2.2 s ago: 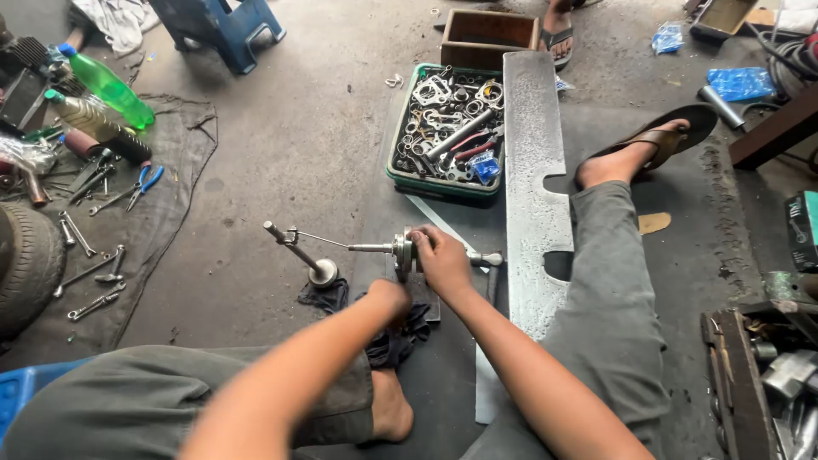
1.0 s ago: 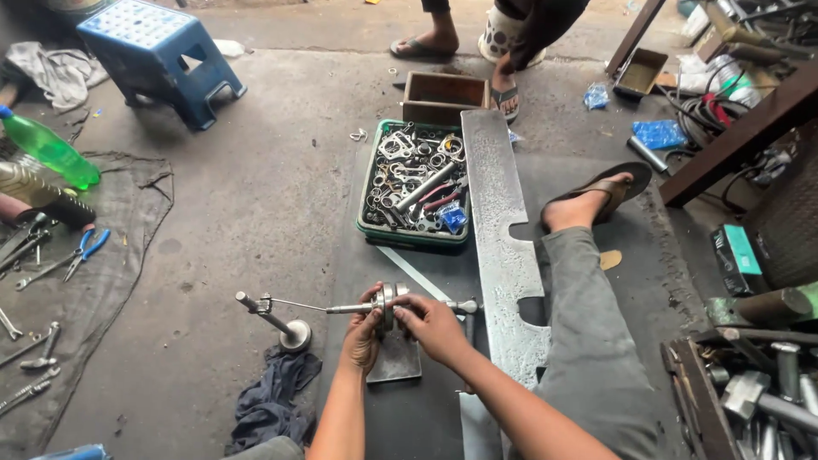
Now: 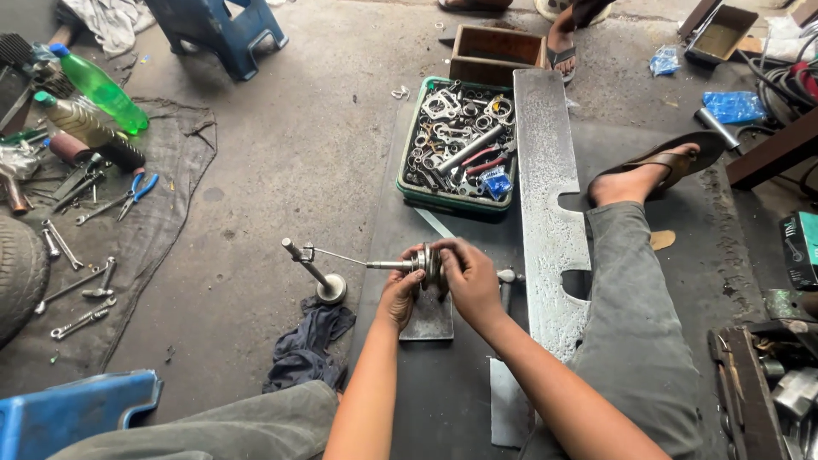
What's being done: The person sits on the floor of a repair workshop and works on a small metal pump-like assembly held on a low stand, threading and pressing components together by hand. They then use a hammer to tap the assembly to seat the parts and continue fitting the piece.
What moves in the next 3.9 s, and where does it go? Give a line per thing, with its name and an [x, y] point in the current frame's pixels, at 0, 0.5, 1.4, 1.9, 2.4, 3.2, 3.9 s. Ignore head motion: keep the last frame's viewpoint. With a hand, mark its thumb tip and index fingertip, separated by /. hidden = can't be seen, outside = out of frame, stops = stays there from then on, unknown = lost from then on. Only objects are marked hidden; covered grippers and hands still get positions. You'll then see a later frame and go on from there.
right hand: [442, 253]/[435, 248] [441, 257]/[434, 251] [441, 257]/[434, 252] [452, 254]/[456, 237] [481, 264]/[477, 265] [480, 257]/[478, 272] [481, 248]/[484, 275]

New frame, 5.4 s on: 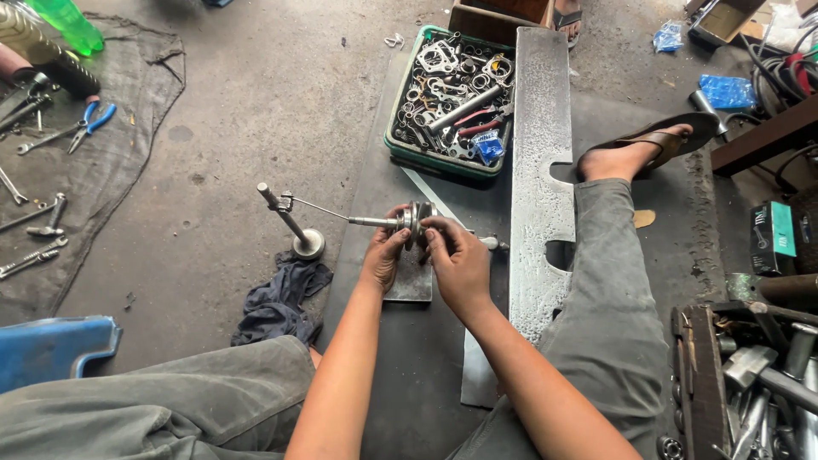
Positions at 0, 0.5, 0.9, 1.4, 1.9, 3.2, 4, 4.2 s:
left hand: [409, 234]/[404, 207] [410, 235]/[405, 208] [408, 232]/[406, 209] [409, 233]/[408, 209] [407, 233]/[404, 211] [389, 223]/[407, 213] [411, 229]/[411, 212] [411, 230]/[408, 213]
right hand: [428, 233]/[423, 225] [426, 234]/[423, 221] [422, 238]/[415, 228] [435, 236]/[430, 222] [411, 187]/[423, 172] [438, 250]/[416, 258] [431, 236]/[423, 226] [432, 236]/[426, 225]

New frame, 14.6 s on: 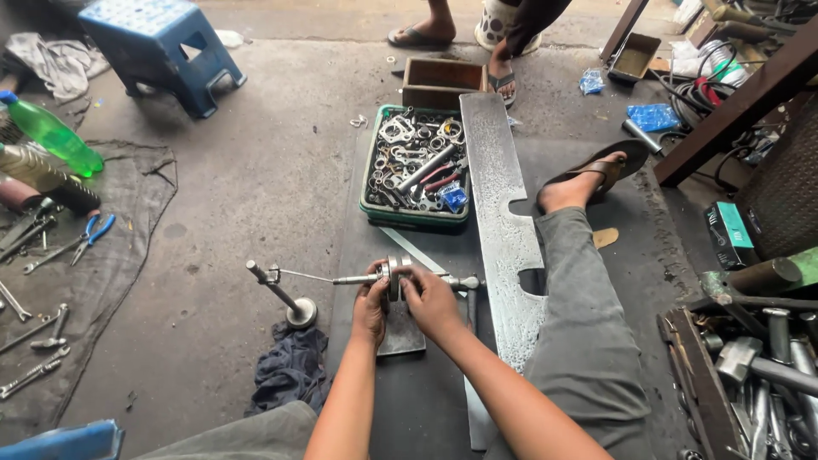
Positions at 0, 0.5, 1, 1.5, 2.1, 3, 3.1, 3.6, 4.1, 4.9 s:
left hand: [388, 281]/[385, 263] [388, 282]/[385, 264] [387, 282]/[385, 264] [386, 279]/[385, 262] [386, 280]/[382, 261] [387, 282]/[385, 261] [388, 282]/[386, 261] [388, 281]/[385, 261] [328, 273]/[344, 272] [323, 273]/[343, 266]

